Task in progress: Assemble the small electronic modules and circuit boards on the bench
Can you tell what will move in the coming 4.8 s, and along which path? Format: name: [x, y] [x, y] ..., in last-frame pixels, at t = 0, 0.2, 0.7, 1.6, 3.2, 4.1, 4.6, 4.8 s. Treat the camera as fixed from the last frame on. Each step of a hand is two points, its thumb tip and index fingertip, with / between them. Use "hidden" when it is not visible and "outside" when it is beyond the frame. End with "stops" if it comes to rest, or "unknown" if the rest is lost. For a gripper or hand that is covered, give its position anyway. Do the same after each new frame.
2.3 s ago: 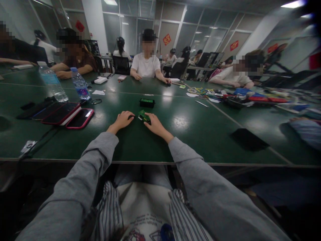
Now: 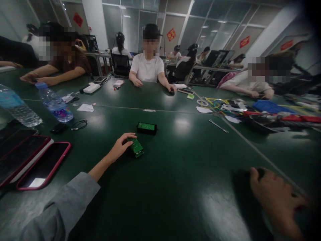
green circuit board: [136, 147] [135, 147] [133, 147] [131, 159] [127, 160] hidden hidden hidden
black module casing: [233, 179] [194, 155] [142, 141] [140, 162] [288, 237] [288, 237] hidden hidden
left hand: [131, 141]/[135, 138] [129, 139]/[134, 138] [127, 138]/[131, 136] [128, 137]/[131, 138] [114, 134]/[117, 133] [115, 135]/[119, 135] stops

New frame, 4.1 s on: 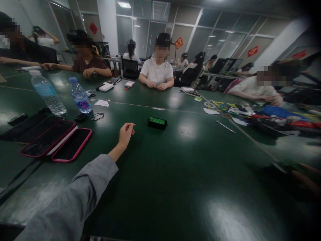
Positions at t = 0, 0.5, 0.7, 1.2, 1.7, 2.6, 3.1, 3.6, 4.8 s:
black module casing: [273, 179] hidden hidden hidden [137, 132] hidden hidden hidden hidden
left hand: [133, 124]/[135, 125] [134, 124]/[136, 125] [135, 125]/[137, 125] [144, 129]/[147, 125] [164, 155]/[168, 143] [147, 131]/[151, 126] [143, 128]/[147, 124] stops

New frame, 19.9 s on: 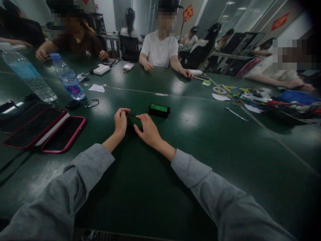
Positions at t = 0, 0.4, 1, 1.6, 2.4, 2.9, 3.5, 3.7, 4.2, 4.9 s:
right hand: [136, 126]/[136, 118] [136, 126]/[135, 118] [136, 125]/[135, 117] [136, 126]/[136, 118] [136, 125]/[136, 118] [136, 127]/[134, 119] [136, 122]/[136, 118] [139, 120]/[139, 116] [136, 126]/[139, 116] [136, 130]/[133, 119]

